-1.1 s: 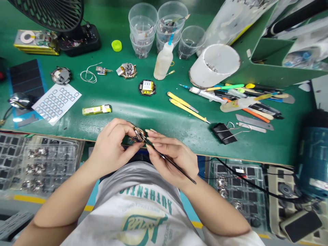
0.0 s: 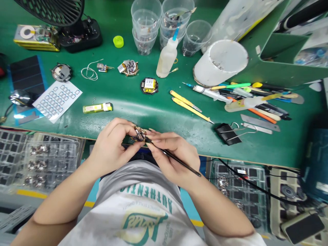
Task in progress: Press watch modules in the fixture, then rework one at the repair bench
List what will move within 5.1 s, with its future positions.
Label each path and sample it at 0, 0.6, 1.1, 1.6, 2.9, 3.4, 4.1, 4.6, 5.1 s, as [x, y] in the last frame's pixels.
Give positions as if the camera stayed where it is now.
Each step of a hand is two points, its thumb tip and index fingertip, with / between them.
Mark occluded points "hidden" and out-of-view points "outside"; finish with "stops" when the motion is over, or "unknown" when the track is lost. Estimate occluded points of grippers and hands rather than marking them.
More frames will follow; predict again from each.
black tweezers: [173, 157] [173, 158] [174, 156] [174, 157] [175, 151] [175, 151] [200, 117] [192, 134] [91, 101]
left hand: [139, 139]/[135, 136] [139, 139]/[135, 136] [140, 139]/[135, 136] [139, 139]/[135, 136] [139, 139]/[134, 137] [139, 139]/[134, 137] [141, 141]/[139, 133] [135, 148]/[136, 133] [69, 135]/[63, 130]
right hand: [151, 148]/[152, 148] [150, 151]/[151, 151] [151, 148]/[153, 148] [152, 150]/[152, 150] [152, 148]/[154, 147] [152, 148]/[153, 148] [173, 113]/[180, 115] [174, 126]/[175, 121] [86, 110]/[78, 109]

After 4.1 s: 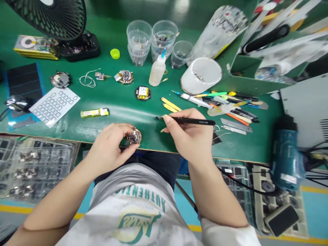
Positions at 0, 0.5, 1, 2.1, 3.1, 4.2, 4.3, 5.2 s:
black tweezers: [186, 120] [178, 135] [79, 108] outside [171, 152] [165, 151] [164, 151] [173, 150]
left hand: [135, 142]/[134, 135] [130, 149]/[131, 135] [66, 139]/[60, 133] [44, 128]/[36, 121] [137, 141]/[136, 135] [137, 138]/[135, 135] [137, 138]/[135, 135] [136, 144]/[139, 133]
right hand: [163, 116]/[170, 119] [165, 128]/[165, 124] [86, 114]/[79, 113] outside/[24, 102] [152, 140]/[159, 145] [146, 142]/[150, 144] [146, 142]/[150, 144] [153, 142]/[162, 145]

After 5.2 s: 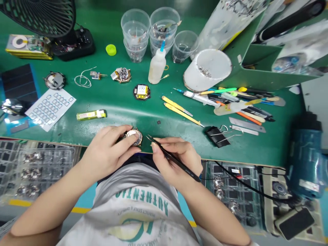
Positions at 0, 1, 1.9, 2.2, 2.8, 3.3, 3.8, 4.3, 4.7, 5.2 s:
round gold-rimmed watch module: [134, 137] [127, 137] [127, 137] [129, 137] [133, 136] [133, 136] [133, 135] [136, 135] stops
black tweezers: [173, 158] [176, 121] stops
teal electric screwdriver: [306, 157] [314, 145] hidden hidden hidden hidden hidden hidden hidden hidden
left hand: [135, 147]/[138, 136] [118, 128]/[123, 119] [184, 197]/[177, 189] [132, 149]/[143, 147] [128, 124]/[130, 125] [129, 124]/[128, 126] [133, 130]/[128, 126] [135, 133]/[136, 137] stops
right hand: [153, 146]/[162, 150] [280, 141]/[324, 130] unknown

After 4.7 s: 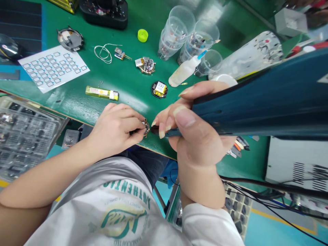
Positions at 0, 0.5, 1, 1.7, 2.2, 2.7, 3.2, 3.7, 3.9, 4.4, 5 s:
round gold-rimmed watch module: [145, 128] [145, 127] [142, 127] [141, 128] [141, 129] [141, 127] [141, 130] [141, 134] [137, 137] [141, 168] [142, 175]
teal electric screwdriver: [256, 106] [257, 109] [266, 157] [283, 115] [293, 91] [318, 99] [309, 205] [260, 176] stops
black binder clip: [219, 156] [219, 156] [219, 156] [219, 156] [219, 156] [219, 156] [219, 156] [228, 162] [240, 167] [188, 192] [184, 212]
left hand: [144, 127]/[142, 132] [144, 129]/[142, 130] [141, 135]/[142, 131] [141, 137]/[142, 129] [138, 137]/[145, 129] [138, 136]/[143, 128] [140, 137]/[143, 131] [136, 143]/[143, 136] [135, 144]/[142, 140] [137, 175]/[147, 171] [138, 185]/[146, 187]
right hand: [171, 112]/[186, 96] [177, 121]/[178, 97] [140, 154]/[154, 133] unknown

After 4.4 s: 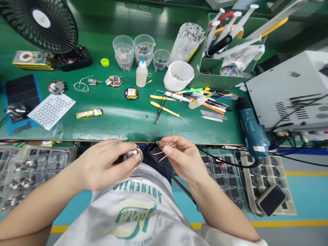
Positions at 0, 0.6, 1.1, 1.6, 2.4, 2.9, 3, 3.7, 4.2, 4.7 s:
round gold-rimmed watch module: [134, 156] [136, 161] [136, 162] [135, 164] [138, 165] [138, 163] [138, 163] [139, 167] [141, 166] [143, 167]
black binder clip: [156, 152] [152, 162] [150, 162] [150, 164] [151, 165] [151, 162] [151, 162] [150, 162] [152, 162] [155, 162]
left hand: [132, 162]/[137, 155] [133, 168]/[138, 166] [133, 169]/[138, 167] [129, 170]/[138, 170] [134, 172]/[140, 172] [133, 171]/[140, 167] [133, 171]/[140, 167] [136, 172]/[142, 169] [137, 173]/[144, 169] [142, 173]/[143, 151]
right hand: [164, 147]/[165, 140] [159, 153]/[160, 147] [158, 154]/[159, 148] [157, 156]/[158, 150] [158, 157]/[160, 148] [159, 154]/[162, 152] [160, 154]/[163, 152] [159, 154]/[162, 152] [160, 152]/[161, 145] [164, 151]/[156, 152]

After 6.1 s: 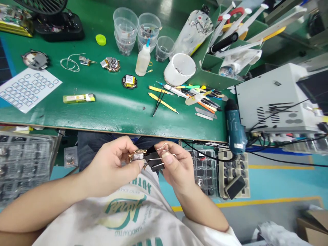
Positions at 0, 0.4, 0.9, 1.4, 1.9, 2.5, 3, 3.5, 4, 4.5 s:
round gold-rimmed watch module: [138, 157] [138, 157] [139, 157] [141, 164] [142, 168] [139, 171] [139, 176] stops
black binder clip: [153, 159] [154, 160] [154, 158] [156, 164] [157, 168] [156, 169] [156, 175] [159, 175] stops
left hand: [146, 163]/[137, 161] [145, 163]/[137, 161] [145, 162]/[139, 161] [140, 166]/[144, 164] [140, 169]/[145, 165] [138, 168]/[145, 170] [139, 173]/[146, 175] [138, 173]/[144, 175] stops
right hand: [163, 153]/[154, 147] [163, 152]/[155, 147] [165, 159]/[156, 144] [154, 177]/[163, 142] [150, 179]/[165, 147] [159, 189]/[163, 147] [164, 193]/[161, 164] [164, 194]/[161, 164] [160, 192]/[157, 163] [159, 195]/[158, 162]

